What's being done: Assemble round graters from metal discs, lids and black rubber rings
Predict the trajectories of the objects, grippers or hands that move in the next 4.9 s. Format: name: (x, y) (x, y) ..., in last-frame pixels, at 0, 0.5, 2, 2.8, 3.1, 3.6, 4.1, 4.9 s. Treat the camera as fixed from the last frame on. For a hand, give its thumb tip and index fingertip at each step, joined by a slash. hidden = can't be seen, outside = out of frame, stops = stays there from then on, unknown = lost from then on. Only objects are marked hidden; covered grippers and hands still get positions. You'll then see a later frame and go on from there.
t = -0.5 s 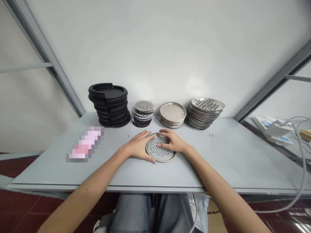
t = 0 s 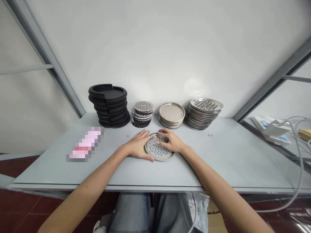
right hand: (157, 143)/(156, 135) (157, 141)/(156, 137) (160, 133)/(156, 136) (161, 133)/(157, 135) (161, 133)/(157, 135) (160, 133)/(157, 136) (162, 132)/(159, 135) (204, 109)/(204, 109)

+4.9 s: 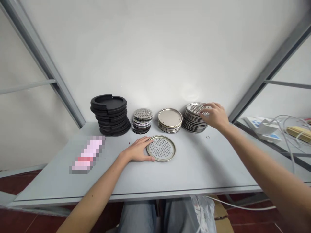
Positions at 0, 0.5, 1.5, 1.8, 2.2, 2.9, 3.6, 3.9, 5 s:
perforated silver metal lid: (200, 109) (198, 109) (159, 122) (160, 133) (162, 135) (162, 142) (161, 146) stops
left hand: (154, 161)/(154, 140) (155, 161)/(153, 140) (155, 147)/(143, 123) (155, 146)/(144, 123) (155, 152)/(152, 125) (155, 159)/(150, 132) (156, 161)/(154, 135) (155, 161)/(153, 135) (153, 163)/(153, 137)
right hand: (200, 113)/(200, 113) (202, 112)/(201, 113) (176, 113)/(172, 120) (175, 125)/(173, 129) (175, 127)/(170, 129) (175, 128)/(166, 129) (167, 134)/(166, 142) (166, 135)/(165, 142) (164, 137)/(164, 141)

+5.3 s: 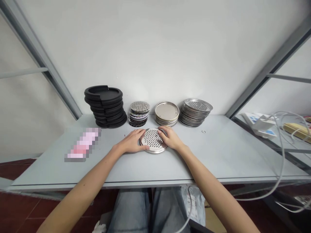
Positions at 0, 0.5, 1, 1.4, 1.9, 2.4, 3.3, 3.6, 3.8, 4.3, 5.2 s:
round metal tray with spiked insert and patterned underside: hidden hidden (154, 134) (151, 130) (150, 124) (156, 127) (154, 126) (153, 128) (151, 131) stops
perforated silver metal lid: (154, 140) (153, 141) (154, 131) (151, 127) hidden hidden hidden hidden hidden hidden hidden
left hand: (148, 148)/(148, 130) (148, 157)/(149, 130) (146, 135)/(147, 130) (145, 134)/(146, 127) (140, 126)/(142, 126) (147, 132)/(148, 131) (144, 129)/(146, 126) stops
right hand: (158, 131)/(157, 128) (154, 137)/(153, 130) (164, 126)/(156, 127) (160, 130)/(160, 125) (158, 132)/(156, 126) (169, 121)/(165, 120) (165, 124)/(162, 124) (164, 125)/(161, 124) (163, 127)/(160, 126) (168, 120)/(161, 125) (166, 122)/(164, 128)

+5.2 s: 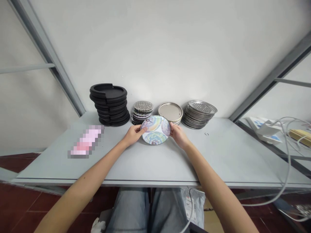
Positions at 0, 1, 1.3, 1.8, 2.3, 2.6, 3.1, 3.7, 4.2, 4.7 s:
perforated silver metal lid: hidden hidden hidden hidden hidden hidden (155, 138) (156, 138) (157, 138) (161, 139)
left hand: (148, 128)/(149, 129) (149, 128)/(149, 129) (149, 128)/(149, 131) (149, 129)/(149, 130) (149, 129)/(150, 130) (146, 128)/(147, 123) (156, 149)/(162, 141) (154, 144)/(155, 134) (149, 139)/(150, 130) (109, 96)/(110, 87)
right hand: (170, 122)/(168, 128) (169, 124)/(164, 127) (168, 124)/(163, 126) (168, 124)/(163, 127) (168, 125)/(164, 127) (168, 124)/(163, 124) (160, 133)/(158, 131) (159, 134)/(156, 130) (158, 141)/(156, 130) (162, 139)/(161, 131)

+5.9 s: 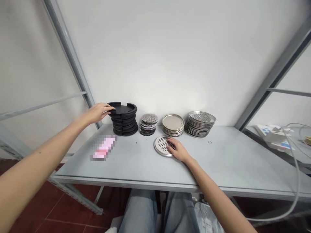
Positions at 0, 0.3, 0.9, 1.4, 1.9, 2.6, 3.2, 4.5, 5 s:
perforated silver metal lid: (165, 146) (165, 146) (165, 146) (177, 148) (179, 147) (164, 143) (159, 146) stops
black rubber ring base: (117, 108) (114, 108) (124, 102) (151, 145) (153, 145) (152, 147) (153, 150) (156, 149) (156, 148)
left hand: (110, 112)/(115, 110) (106, 113)/(111, 110) (117, 114)/(122, 105) (144, 155)/(152, 151) (153, 151)/(155, 147) (154, 159)/(152, 134) (154, 161)/(155, 142) (152, 160)/(150, 135) (152, 159)/(151, 135)
right hand: (167, 146)/(166, 140) (167, 146)/(165, 140) (169, 146)/(167, 140) (181, 143)/(180, 140) (182, 141)/(186, 135) (171, 137)/(171, 134) (165, 142)/(164, 137) (161, 156)/(162, 137) (164, 158)/(164, 137)

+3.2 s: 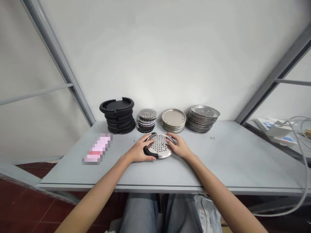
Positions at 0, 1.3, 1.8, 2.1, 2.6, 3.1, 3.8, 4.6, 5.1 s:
perforated silver metal lid: (160, 145) (157, 144) (158, 145) (157, 145) (157, 145) (156, 144) (156, 143) (161, 135) (160, 134)
black rubber ring base: (153, 149) (156, 148) (157, 147) (157, 148) (156, 148) (155, 147) (154, 147) (155, 139) (154, 139)
left hand: (155, 162)/(155, 141) (153, 161)/(149, 132) (152, 160)/(151, 133) (152, 159)/(150, 134) (152, 163)/(152, 136) (152, 161)/(150, 134) (152, 156)/(150, 137) (149, 142)/(149, 136) (148, 141)/(148, 137)
right hand: (166, 140)/(165, 134) (162, 156)/(163, 135) (166, 158)/(165, 135) (166, 157)/(164, 135) (165, 157)/(164, 135) (166, 151)/(164, 136) (165, 152)/(162, 139) (168, 140)/(168, 135) (169, 142)/(166, 134)

